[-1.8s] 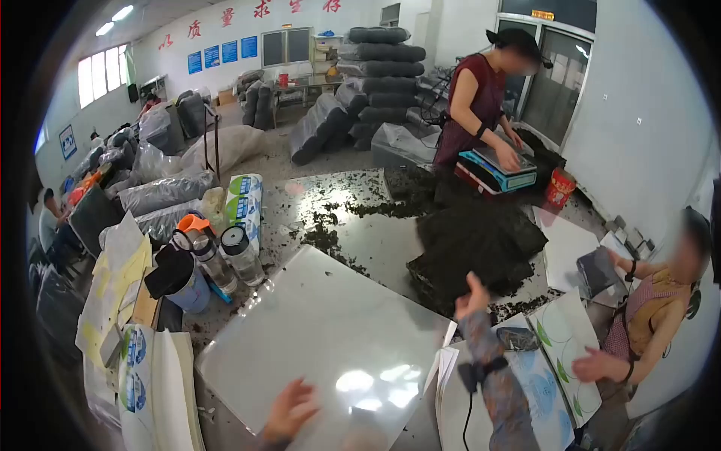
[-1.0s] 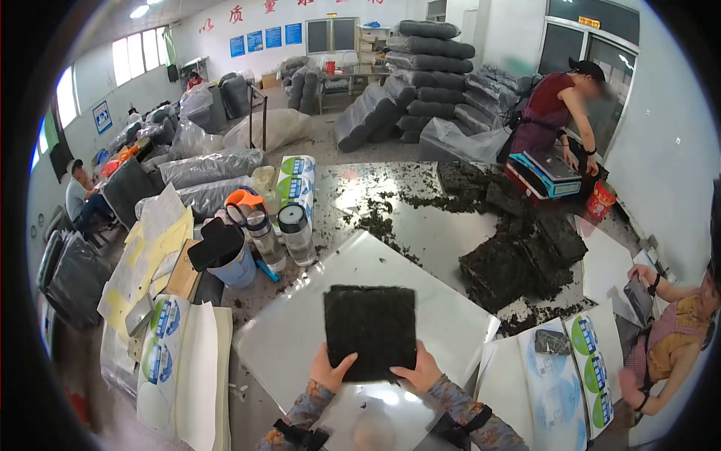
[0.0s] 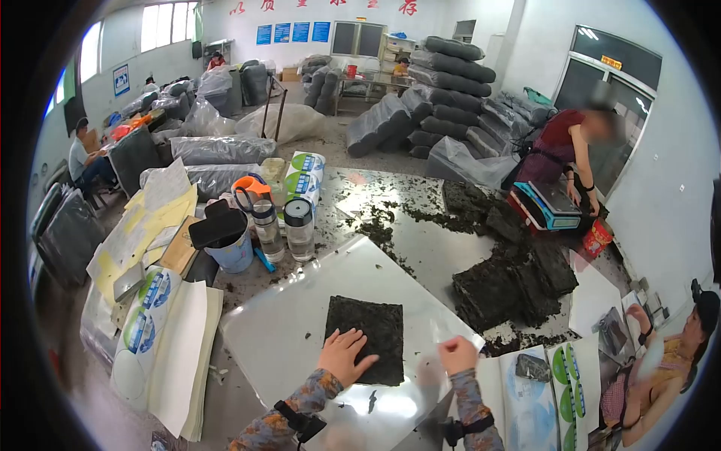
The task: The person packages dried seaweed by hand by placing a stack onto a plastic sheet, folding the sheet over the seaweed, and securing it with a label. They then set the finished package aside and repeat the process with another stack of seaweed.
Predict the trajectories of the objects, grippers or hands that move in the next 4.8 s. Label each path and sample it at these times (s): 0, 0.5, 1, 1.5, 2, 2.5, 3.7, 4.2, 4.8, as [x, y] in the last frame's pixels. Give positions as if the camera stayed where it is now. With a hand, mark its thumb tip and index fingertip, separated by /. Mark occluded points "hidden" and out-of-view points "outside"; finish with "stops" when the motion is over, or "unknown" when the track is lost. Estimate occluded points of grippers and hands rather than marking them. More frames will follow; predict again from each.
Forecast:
clear plastic wrapping sheet: [355, 341] [348, 335] [340, 344] [353, 340] [342, 343] [345, 340] [356, 343] [358, 345] [357, 331]
left hand: [374, 359]/[364, 337] [346, 348]/[340, 343] [236, 335]/[234, 335] [297, 352]/[297, 328] [259, 349]/[250, 336] [285, 346]/[269, 320] [344, 406]/[364, 356] [360, 381]/[365, 353] [349, 349]/[337, 313]
right hand: [440, 345]/[444, 348] [354, 352]/[365, 318] [333, 366]/[339, 326] [334, 366]/[340, 326] [335, 365]/[341, 327] [334, 365]/[341, 326] [375, 386]/[379, 345] [393, 403]/[392, 372] [357, 311]/[351, 314]

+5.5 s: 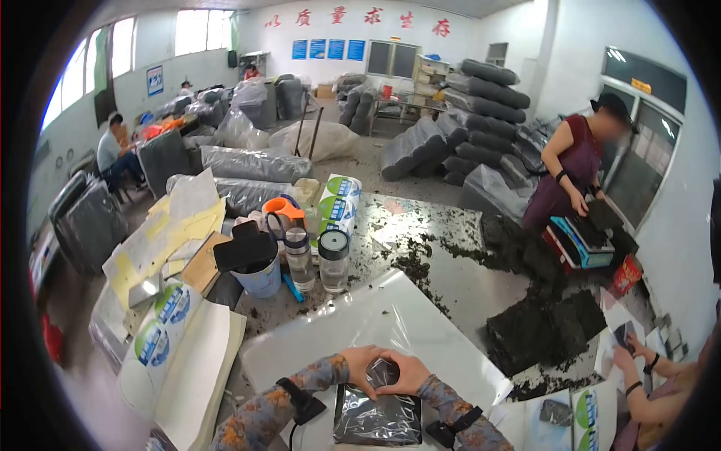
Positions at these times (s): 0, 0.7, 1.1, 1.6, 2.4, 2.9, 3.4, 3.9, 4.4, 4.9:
square dried seaweed stack: [379, 404] [380, 403] [385, 400] [394, 405] [387, 406] [386, 404] [383, 406] [341, 411] stops
clear plastic wrapping sheet: [379, 392] [380, 401] [385, 400] [394, 405] [387, 406] [386, 404] [383, 406] [341, 411] stops
round pale blue label: hidden hidden outside outside [509, 411] [392, 414] [379, 417] hidden hidden hidden
round green and blue label: hidden hidden hidden hidden hidden [152, 347] [152, 347] [149, 342] [149, 342] [122, 352]
left hand: [376, 399]/[383, 360] [379, 390]/[371, 347] [378, 412]/[392, 389] [370, 424]/[391, 402] [376, 423]/[392, 403] [377, 427]/[383, 405] [341, 399]/[337, 388] [167, 358]/[163, 354] [167, 359]/[165, 359] [118, 366]/[110, 364]
right hand: [378, 388]/[381, 358] [382, 371]/[379, 365] [385, 396]/[395, 384] outside [497, 434]/[513, 406] [377, 409]/[387, 378] [408, 394]/[422, 384] [390, 444]/[377, 438] [385, 447]/[376, 438] [391, 450]/[384, 442]

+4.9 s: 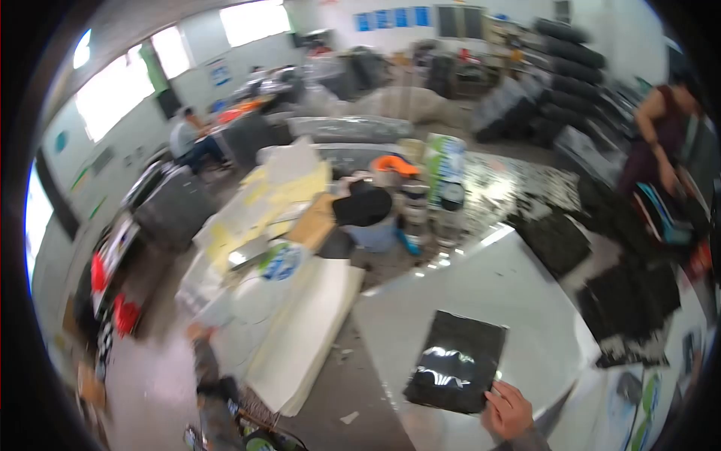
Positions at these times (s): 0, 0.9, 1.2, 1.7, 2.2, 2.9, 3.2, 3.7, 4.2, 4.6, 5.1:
square dried seaweed stack: [456, 363] [462, 363] [416, 355] hidden hidden hidden hidden hidden hidden hidden hidden
square dried seaweed stack: [611, 306] [611, 306] [611, 306] [611, 306] [608, 291] [535, 324] [514, 343] [508, 334] [508, 334] [506, 333] [500, 330]
clear plastic wrapping sheet: [456, 363] [462, 363] [416, 355] hidden hidden hidden hidden hidden hidden hidden hidden
clear plastic wrapping sheet: hidden hidden [490, 336] [490, 336] [490, 336] [490, 336] [490, 336] [490, 336] [483, 335] [482, 331] [472, 333]
round green and blue label: [214, 316] [467, 359] [416, 356] hidden hidden hidden hidden hidden hidden hidden hidden
left hand: [208, 329]/[199, 328] [413, 381]/[409, 365] [377, 350]/[378, 323] [354, 402]/[363, 388] [376, 403]/[380, 389] [499, 364]/[488, 311] [481, 365]/[472, 329] [488, 345]/[500, 324] [493, 344]/[499, 323] [495, 342]/[486, 335] [379, 315]/[374, 307]
right hand: [493, 405]/[489, 395] [481, 345]/[480, 324] [582, 381]/[590, 364] [636, 392]/[646, 370] [613, 300]/[620, 321] [529, 359]/[548, 326] [509, 369]/[534, 342] [515, 355]/[534, 349] [589, 353]/[591, 355] [524, 323]/[523, 313] [485, 357]/[500, 314]

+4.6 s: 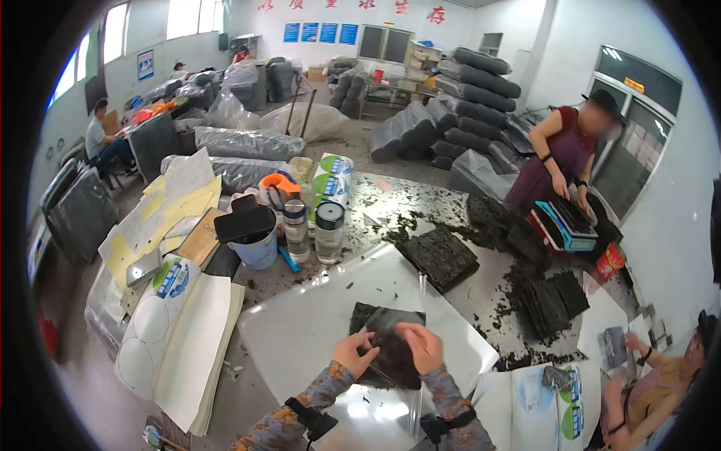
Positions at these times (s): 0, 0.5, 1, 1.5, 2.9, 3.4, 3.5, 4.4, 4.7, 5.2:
square dried seaweed stack: [386, 345] [379, 341] [383, 347] [379, 345] [393, 347] [395, 344] [391, 346] [373, 369] [375, 360] [384, 362]
clear plastic wrapping sheet: [366, 344] [358, 347] [360, 347] [370, 344] [382, 351] [386, 345] [387, 335] [374, 355] [373, 358] [374, 362]
left hand: [379, 354]/[369, 348] [264, 331]/[259, 324] [256, 332]/[255, 332] [327, 351]/[321, 335] [381, 399]/[390, 358] [396, 360]/[383, 339] [374, 351]/[369, 325] [373, 364]/[381, 329] [367, 344]/[353, 304] [373, 379]/[390, 351]
right hand: [404, 335]/[402, 325] [371, 369]/[380, 328] [375, 353]/[383, 323] [365, 376]/[372, 330] [380, 383]/[398, 347] [375, 403]/[363, 397] [392, 331]/[387, 329] [390, 296]/[400, 287] [388, 318]/[381, 313] [379, 350]/[386, 338]

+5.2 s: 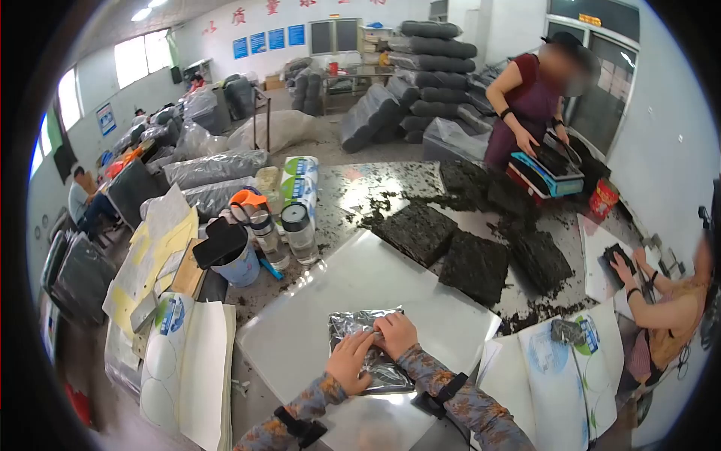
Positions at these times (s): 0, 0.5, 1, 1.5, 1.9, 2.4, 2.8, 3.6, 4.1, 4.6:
square dried seaweed stack: [371, 351] [375, 350] [371, 352] [369, 350] [368, 351] [333, 349] [338, 361] [343, 361] [346, 364] hidden
clear plastic wrapping sheet: [371, 351] [375, 350] [371, 352] [369, 350] [368, 351] [333, 349] [338, 361] [343, 361] [346, 364] hidden
round pale blue label: [546, 351] [547, 350] [617, 315] [367, 349] [366, 347] hidden hidden hidden hidden hidden
round green and blue label: [171, 316] [171, 316] [171, 316] [171, 316] [171, 316] [171, 316] [171, 314] [342, 358] [344, 360] hidden
left hand: [366, 369]/[376, 338] [364, 371]/[376, 347] [365, 372]/[376, 347] [372, 372]/[378, 354] [335, 347]/[325, 335] [247, 341]/[246, 335] [183, 326]/[183, 326] [334, 393]/[341, 377] [313, 364]/[301, 347] [257, 443]/[266, 432]
right hand: [371, 339]/[375, 325] [524, 366]/[535, 355] [579, 328]/[584, 321] [379, 381]/[384, 343] [346, 365]/[343, 332] [370, 363]/[372, 351] [384, 383]/[372, 378] [403, 376]/[397, 368] [485, 288]/[498, 276] [492, 268]/[507, 257]

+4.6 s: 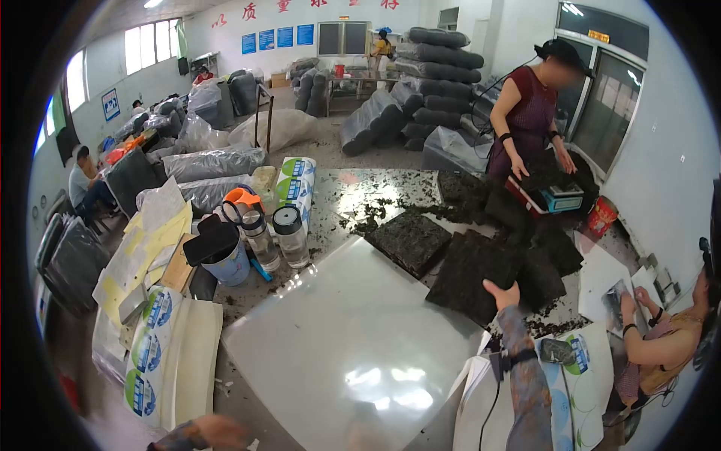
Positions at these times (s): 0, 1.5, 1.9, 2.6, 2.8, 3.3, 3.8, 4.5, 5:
square dried seaweed stack: [474, 276] [361, 365] [358, 361] [364, 360] [360, 360] [356, 360] [363, 360] [355, 331] [357, 329]
left hand: [237, 443]/[246, 433] [335, 385]/[331, 366] [338, 386]/[333, 365] [336, 381]/[332, 361] [338, 382]/[335, 363] [337, 381]/[334, 364] [337, 383]/[334, 363] [339, 348]/[331, 336] [336, 351]/[343, 331]
right hand: [484, 283]/[500, 273] [402, 368]/[411, 341] [397, 347]/[388, 339] [505, 373]/[504, 372] [465, 379]/[466, 368] [393, 335]/[395, 332] [419, 318]/[420, 323] [513, 437]/[513, 430] [483, 385]/[486, 377]

